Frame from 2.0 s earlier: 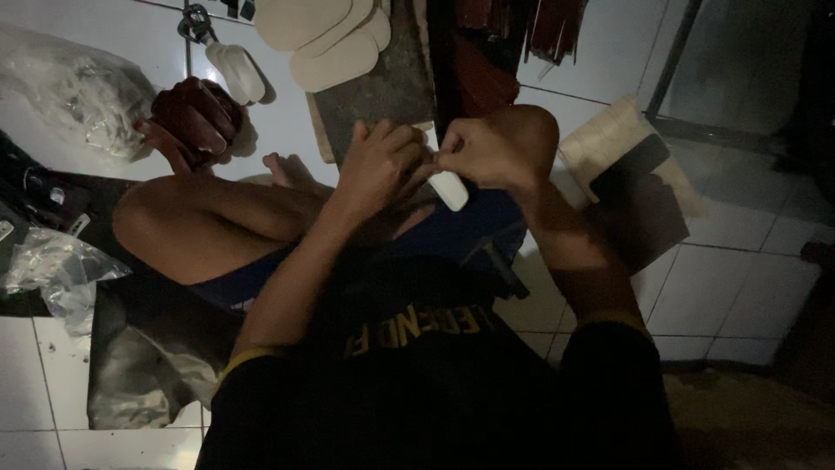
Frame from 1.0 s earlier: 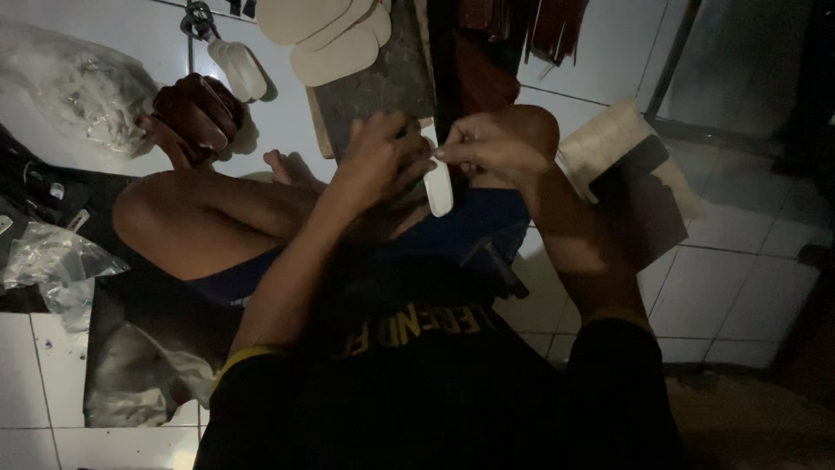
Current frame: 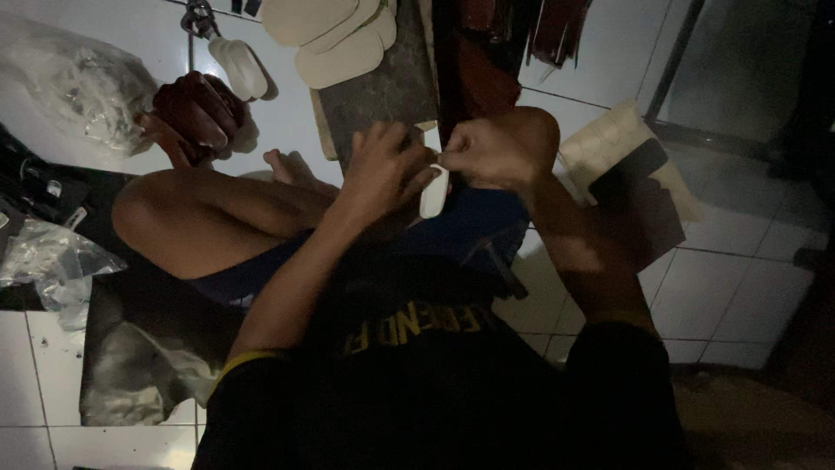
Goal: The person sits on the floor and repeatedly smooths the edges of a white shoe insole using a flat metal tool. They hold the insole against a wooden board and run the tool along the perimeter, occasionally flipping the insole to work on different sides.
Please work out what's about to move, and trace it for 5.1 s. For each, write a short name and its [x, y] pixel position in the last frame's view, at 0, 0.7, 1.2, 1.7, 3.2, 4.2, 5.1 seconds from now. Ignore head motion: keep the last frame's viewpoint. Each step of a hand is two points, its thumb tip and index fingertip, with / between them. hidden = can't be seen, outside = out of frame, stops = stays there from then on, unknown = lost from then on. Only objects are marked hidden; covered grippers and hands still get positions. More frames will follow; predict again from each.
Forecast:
small white oval insole with folded edges: [434, 191] [427, 187] [425, 187] [426, 188] [433, 171] [436, 170] [440, 158]
dark metal hammer: [500, 264] [500, 264] [500, 264] [500, 264] [500, 264] [500, 264] [500, 184]
left hand: [434, 177]/[427, 158] [433, 172]/[427, 156] [431, 171]/[430, 155] [428, 173]/[428, 155] [424, 169]/[423, 154] [418, 181]/[428, 157] [434, 196]/[435, 173]
right hand: [442, 162]/[450, 165] [440, 159]/[448, 159] [439, 158]/[448, 158] [440, 162]/[452, 161] [441, 147]/[444, 141] [435, 139]/[439, 129] [489, 203]/[502, 171]

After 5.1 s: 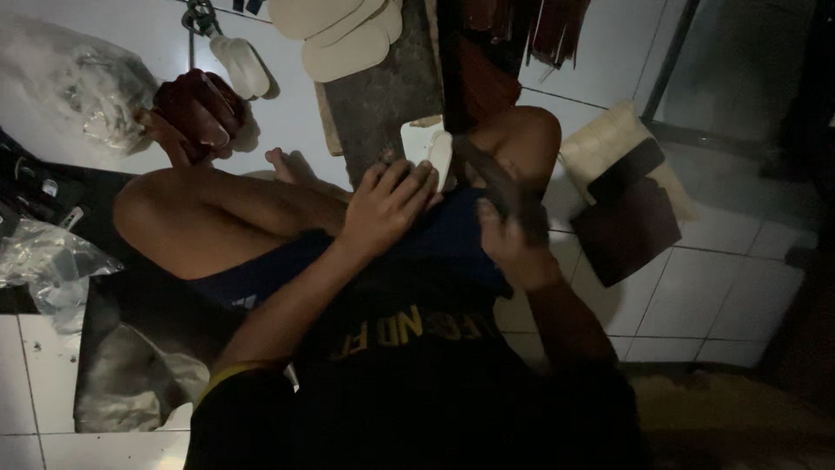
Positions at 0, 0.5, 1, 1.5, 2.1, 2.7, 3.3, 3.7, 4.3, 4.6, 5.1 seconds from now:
small white oval insole with folded edges: [437, 159] [434, 168] [432, 166] [434, 163] [432, 162] [430, 161] [410, 145] [414, 148] [413, 149] [418, 147] [395, 183]
dark metal hammer: [498, 185] [471, 166] [495, 160] [478, 161] [480, 157] [479, 165] [502, 174] [498, 187] [478, 200] [458, 200] hidden
left hand: [431, 197]/[432, 174] [432, 197]/[430, 178] [430, 201]/[421, 188] [433, 201]/[423, 189] [433, 197]/[422, 184] [434, 197]/[422, 185] [417, 172]/[415, 141] [413, 173]/[417, 142] [411, 175]/[420, 139] [409, 177]/[424, 140] [389, 213]/[403, 181]
right hand: [486, 204]/[499, 172] [451, 174]/[449, 158] [473, 167]/[476, 150] [455, 165]/[459, 164] [465, 162]/[466, 166] [460, 175]/[462, 175] [481, 180]/[473, 192] [475, 184]/[475, 163] [458, 202]/[457, 192] [446, 210]/[447, 201] [492, 260]/[509, 250]

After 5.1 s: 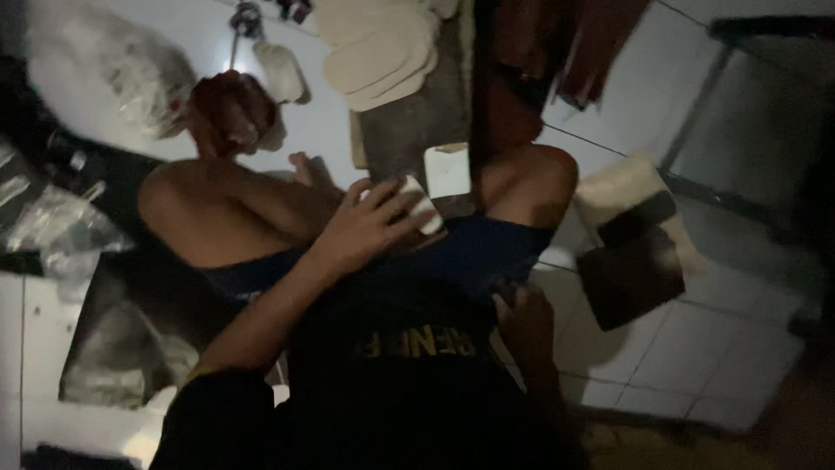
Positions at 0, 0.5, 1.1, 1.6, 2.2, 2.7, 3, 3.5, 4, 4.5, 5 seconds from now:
small white oval insole with folded edges: [420, 206] [405, 236] [293, 74] [224, 52] [224, 52] [268, 54] [288, 55] [314, 56] [327, 77] stops
flat white oval insole: hidden hidden hidden outside [432, 169] [449, 175] [449, 175] [449, 175] [457, 180] [456, 190] [458, 189]
left hand: [407, 233]/[426, 205] [411, 249]/[429, 233] [307, 94]/[278, 68] [324, 149]/[323, 132] [389, 177]/[393, 155] [258, 38]/[222, 22] [244, 31]/[215, 15] [327, 102]/[322, 91] [444, 189]/[450, 155] [435, 199]/[451, 177] [435, 202]/[449, 191]
right hand: [497, 295]/[516, 288] [514, 263]/[523, 253] [511, 206]/[515, 194] outside [445, 196]/[437, 181] [490, 203]/[491, 191] [494, 202]/[498, 192] [488, 199]/[492, 186] [462, 178]/[465, 155] [468, 187]/[467, 177] [484, 193]/[472, 177]

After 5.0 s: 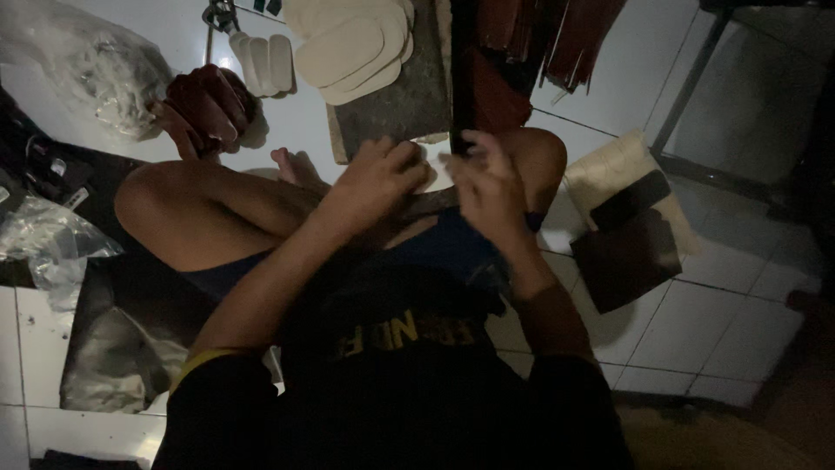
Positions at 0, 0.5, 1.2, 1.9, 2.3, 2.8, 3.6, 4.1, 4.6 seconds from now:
flat white oval insole: [432, 170] [449, 170] [457, 165] [444, 182] [449, 184] [454, 186] [454, 189] stops
left hand: [407, 185]/[421, 173] [433, 179]/[435, 167] [434, 178]/[444, 164] [418, 165]/[430, 152] [436, 178]/[432, 157] stops
right hand: [456, 172]/[441, 157] [454, 144]/[450, 146] [464, 140]/[456, 146] [445, 165]/[452, 167] [447, 167]/[456, 170] [447, 164]/[451, 163] [444, 164]/[453, 166] stops

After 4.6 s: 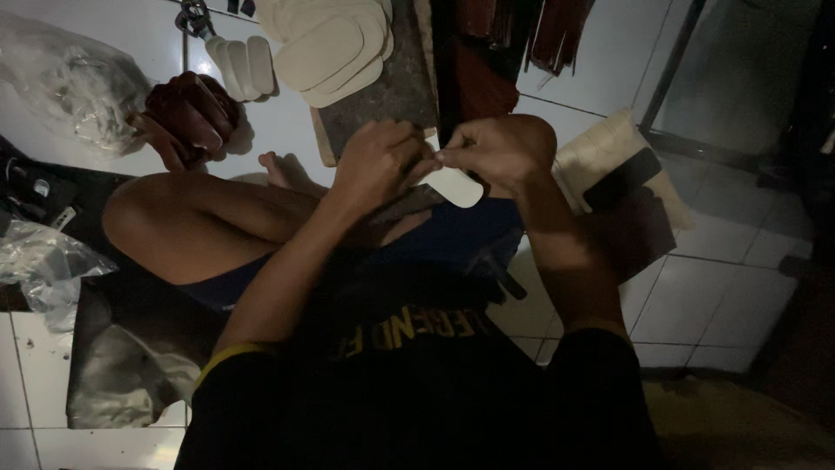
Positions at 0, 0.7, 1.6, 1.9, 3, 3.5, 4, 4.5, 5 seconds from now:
flat white oval insole: [453, 184] [448, 188] [442, 190] [436, 191] [429, 192] [424, 193] [421, 190] stops

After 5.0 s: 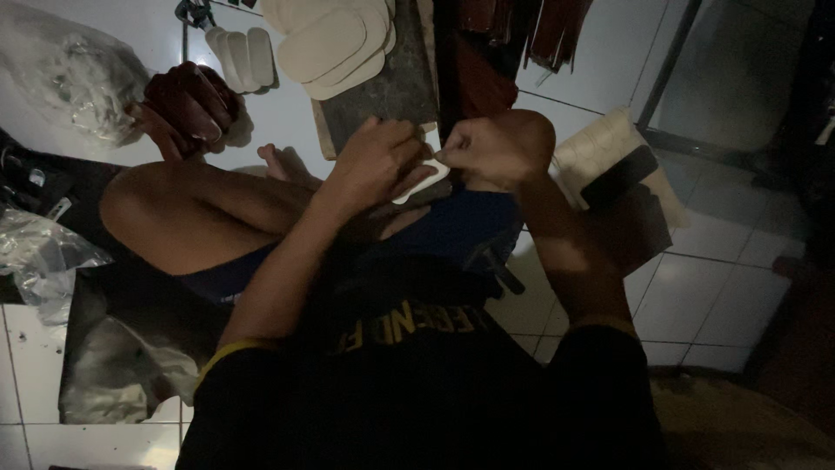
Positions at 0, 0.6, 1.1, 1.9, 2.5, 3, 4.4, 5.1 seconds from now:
flat white oval insole: [420, 181] [423, 178] [429, 171] [430, 169] [429, 163] [436, 157] [438, 166] [440, 169]
left hand: [429, 174]/[422, 157] [427, 173]/[426, 161] [422, 169]/[426, 159] [432, 159]/[425, 146] [424, 163]/[427, 151] [418, 168]/[432, 152] [420, 158]/[419, 138] [420, 160]/[419, 144]
right hand: [437, 158]/[444, 157] [437, 156]/[450, 158] [462, 138]/[469, 134] [442, 134]/[441, 133] [439, 127]/[435, 135] [447, 121]/[441, 132] [432, 151]/[439, 154] [432, 151]/[442, 156]

